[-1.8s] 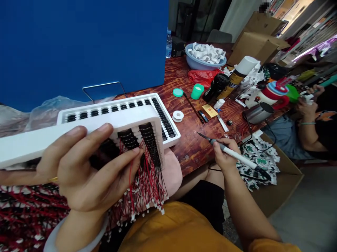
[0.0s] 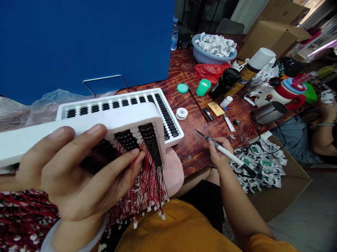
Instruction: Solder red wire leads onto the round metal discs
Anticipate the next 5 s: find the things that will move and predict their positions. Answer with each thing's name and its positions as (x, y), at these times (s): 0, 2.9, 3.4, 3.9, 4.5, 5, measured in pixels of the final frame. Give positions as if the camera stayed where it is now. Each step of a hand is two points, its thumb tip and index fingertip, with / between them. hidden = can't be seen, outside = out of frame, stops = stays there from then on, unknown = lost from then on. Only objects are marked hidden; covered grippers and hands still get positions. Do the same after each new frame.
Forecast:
soldering iron: (230, 155) hidden (311, 220) (322, 212) (269, 198) hidden
red and black wire lead with white plug: hidden outside outside (165, 223) (150, 221) outside

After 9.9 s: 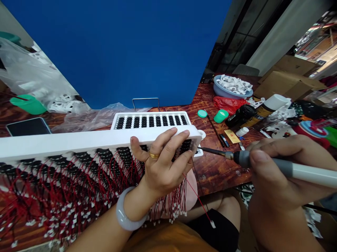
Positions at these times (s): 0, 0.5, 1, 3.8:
soldering iron: (300, 172) (312, 177) (330, 188) (274, 178)
red and black wire lead with white plug: (198, 197) (196, 192) (196, 192) (180, 191)
left hand: (190, 153)/(192, 155) (174, 166)/(180, 166) (166, 184)/(179, 178) (175, 157)/(182, 158)
right hand: (249, 150)/(260, 161) (256, 154)/(266, 164) (274, 158)/(277, 177) (230, 157)/(241, 166)

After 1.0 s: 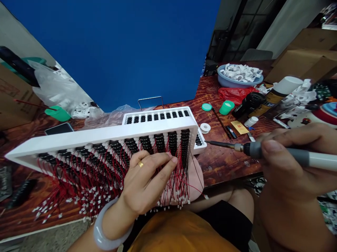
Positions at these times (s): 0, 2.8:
soldering iron: (311, 159) (252, 152)
red and black wire lead with white plug: (195, 169) (179, 174)
left hand: (166, 168)/(176, 162) (174, 145)/(179, 145)
right hand: (259, 136)/(267, 156) (218, 140)/(227, 146)

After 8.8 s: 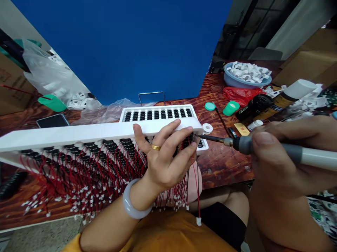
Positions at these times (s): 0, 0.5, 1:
soldering iron: (306, 156) (291, 144) (284, 143)
right hand: (253, 129)/(258, 147) (243, 127)/(252, 149) (239, 127)/(249, 149)

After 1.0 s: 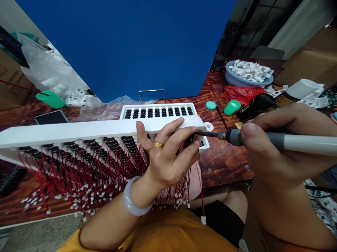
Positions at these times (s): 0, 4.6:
soldering iron: (293, 143) (322, 153)
left hand: (195, 147)/(200, 149) (177, 147)/(183, 149)
right hand: (246, 126)/(254, 149) (255, 130)/(267, 143)

